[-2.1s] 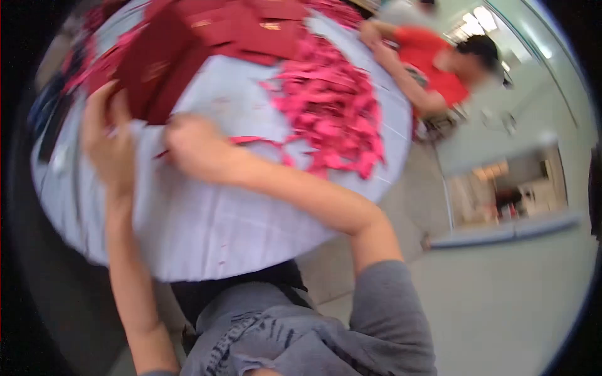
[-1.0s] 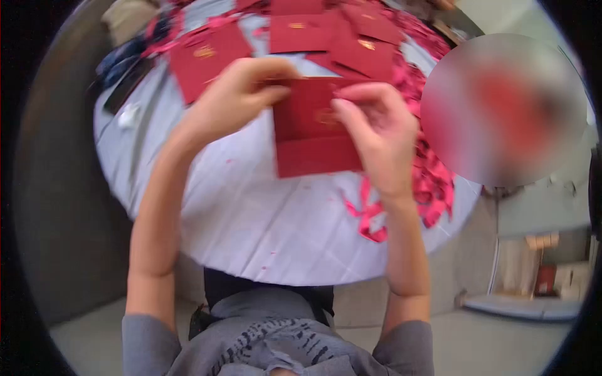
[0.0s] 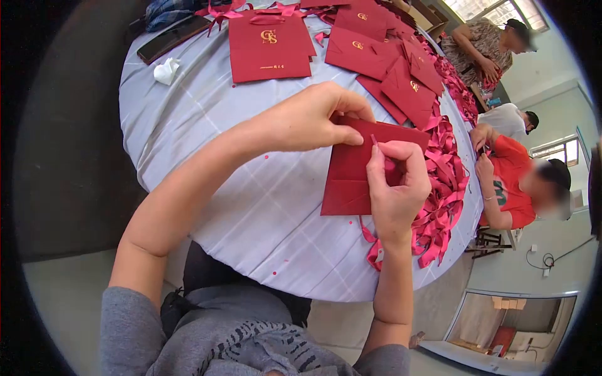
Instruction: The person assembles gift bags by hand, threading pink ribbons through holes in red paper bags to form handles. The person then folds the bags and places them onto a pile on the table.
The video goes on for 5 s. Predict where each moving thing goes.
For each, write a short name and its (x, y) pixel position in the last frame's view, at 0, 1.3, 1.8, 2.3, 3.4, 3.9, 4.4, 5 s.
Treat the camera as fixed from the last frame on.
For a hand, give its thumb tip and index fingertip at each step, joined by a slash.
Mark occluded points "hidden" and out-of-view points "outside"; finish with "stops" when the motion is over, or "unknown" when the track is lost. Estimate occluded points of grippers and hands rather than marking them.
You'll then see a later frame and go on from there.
red paper gift bag: (357, 171) (413, 144) (375, 163) (368, 170) (424, 163) (371, 173) (398, 176) (398, 181)
pink ribbon: (388, 165) (405, 186) (402, 177) (398, 174) (416, 212) (405, 200) (393, 187) (393, 190)
left hand: (357, 140)/(366, 125) (374, 157)/(395, 147) (366, 138)/(380, 130) (363, 137)/(369, 131) (365, 155)/(394, 148) (350, 147)/(377, 128) (356, 138)/(385, 134) (383, 158)/(396, 148)
right hand: (376, 151)/(384, 149) (388, 164)/(396, 164) (386, 156)/(395, 155) (384, 157)/(397, 157) (379, 171)/(399, 163) (398, 178)/(413, 173) (381, 143)/(379, 139) (386, 127)/(385, 124)

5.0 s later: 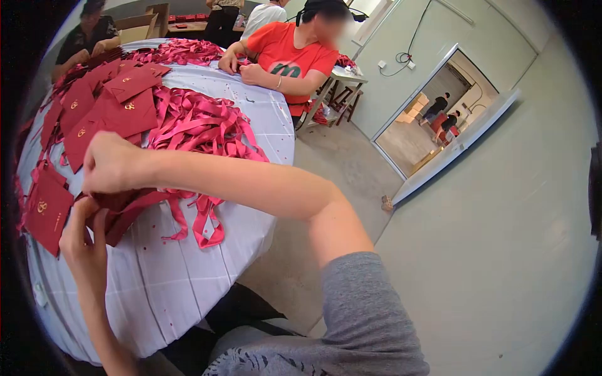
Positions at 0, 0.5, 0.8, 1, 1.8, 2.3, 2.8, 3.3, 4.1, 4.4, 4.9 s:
red paper gift bag: (118, 205) (121, 196) (108, 201) (93, 231) (86, 188) (74, 211) (74, 208) (79, 199) (94, 179) (96, 168) (97, 171)
pink ribbon: (143, 201) (84, 186) (93, 219) (86, 227) (80, 216) (79, 191) (80, 160) (86, 215) (81, 210) (78, 227) (86, 233)
left hand: (97, 210)/(91, 199) (100, 213)/(100, 193) (79, 208)/(75, 193) (59, 210)/(56, 197) (50, 216)/(48, 205) (41, 216)/(39, 204) (51, 198)/(50, 195) (67, 190)/(59, 195) (75, 161)/(74, 149) (78, 159)/(77, 148) unknown
right hand: (92, 187)/(95, 183) (57, 112)/(61, 118) (68, 112)/(75, 108) (77, 185)/(86, 172) (92, 223)/(90, 217) (103, 185)/(108, 188) (113, 124)/(108, 117) (92, 194)/(92, 196) (88, 179)/(91, 197) (97, 244)/(104, 247) (111, 297)/(108, 295)

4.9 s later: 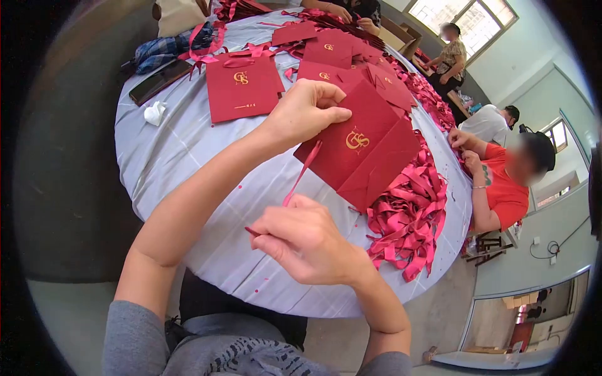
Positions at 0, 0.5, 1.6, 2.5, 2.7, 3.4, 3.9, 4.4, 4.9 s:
red paper gift bag: (350, 140) (354, 147) (356, 161) (354, 180) (343, 182) (356, 189) (351, 184) (348, 183) (357, 185)
pink ribbon: (301, 177) (333, 154) (353, 172) (387, 170) (377, 172) (350, 178) (340, 180) (386, 131) (385, 147)
right hand: (259, 241)/(258, 238) (363, 155)/(362, 146) (379, 151)/(385, 150) (379, 155)/(396, 145) (365, 160)/(379, 152) (353, 157)/(350, 149) (362, 152)/(361, 157) (419, 103)/(409, 99) (373, 148)/(359, 145)

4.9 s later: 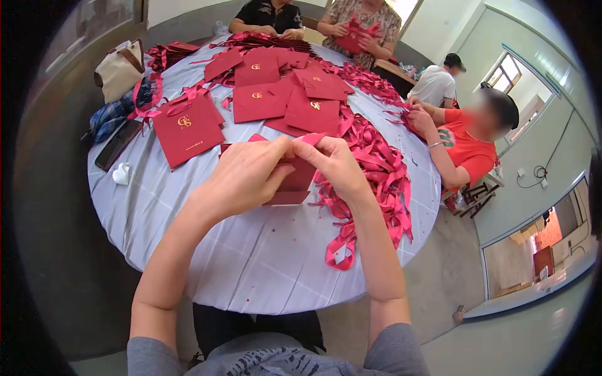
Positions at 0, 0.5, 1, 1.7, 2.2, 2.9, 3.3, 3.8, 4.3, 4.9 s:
red paper gift bag: (293, 180) (297, 181) (296, 188) (296, 186) (302, 188) (291, 179) (293, 188) (289, 191) (292, 195) (286, 191)
pink ribbon: (309, 140) (315, 138) (326, 142) (307, 141) (315, 153) (330, 142) (318, 148) (316, 147) (307, 158) (289, 157)
left hand: (286, 170)/(286, 156) (294, 166)/(291, 160) (294, 169)/(290, 165) (295, 169)/(288, 165) (300, 164)/(306, 156) (239, 102)/(243, 98) (284, 135)/(259, 147) (290, 153)/(276, 138) (289, 159)/(281, 141) (277, 155)/(267, 139)
right hand: (298, 145)/(288, 147) (304, 136)/(298, 152) (318, 163)/(312, 150) (310, 136)/(298, 142) (298, 156)/(296, 157) (343, 132)/(331, 134) (338, 134)/(331, 138) (328, 140)/(323, 150) (329, 141)/(326, 162) (303, 152)/(303, 151)

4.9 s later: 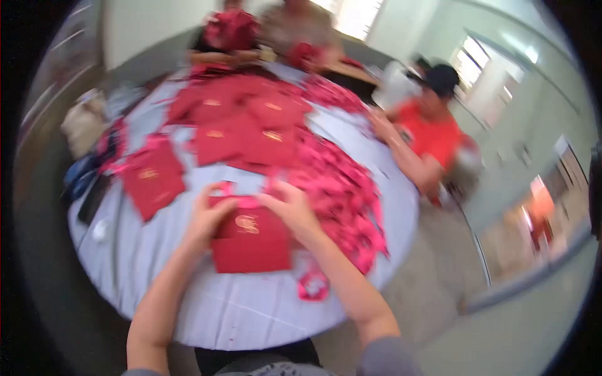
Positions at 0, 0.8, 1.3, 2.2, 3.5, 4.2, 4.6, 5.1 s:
red paper gift bag: (249, 235) (254, 234) (248, 231) (248, 230) (246, 239) (219, 256) (230, 254) (234, 252)
pink ribbon: (247, 201) (249, 200) (246, 197) (246, 196) (250, 202) (227, 218) (235, 217) (231, 220)
left hand: (235, 202)/(225, 184) (241, 206)/(228, 183) (229, 198)/(225, 184) (229, 197)/(225, 186) (231, 203)/(230, 185) (205, 219)/(205, 208) (216, 222)/(215, 207) (212, 218)/(212, 205)
right hand: (259, 195)/(259, 194) (262, 194)/(263, 193) (277, 181)/(288, 172) (262, 206)/(264, 186) (272, 189)/(256, 188) (241, 200)/(241, 207) (251, 193)/(261, 207) (240, 204)/(251, 208)

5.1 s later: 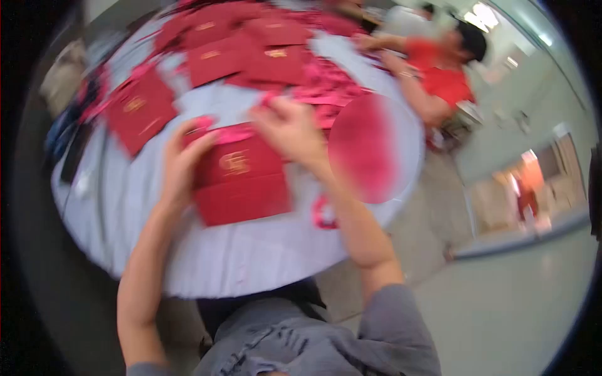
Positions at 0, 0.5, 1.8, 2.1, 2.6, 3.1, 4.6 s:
red paper gift bag: (238, 175) (235, 179) (236, 180) (182, 164) (236, 119) (247, 165) (250, 166)
pink ribbon: (235, 135) (233, 133) (228, 137) (221, 78) (266, 48) (235, 94) (205, 104)
left hand: (212, 134)/(211, 121) (206, 135)/(206, 120) (195, 123)/(205, 129) (199, 135)/(208, 150) (149, 105)/(168, 103) (192, 134)/(208, 111) (205, 133)/(205, 124)
right hand: (248, 114)/(260, 120) (249, 122)/(263, 119) (277, 92)/(254, 114) (235, 130)/(224, 100) (271, 101)/(274, 94) (242, 145)/(255, 131) (242, 143)/(251, 135)

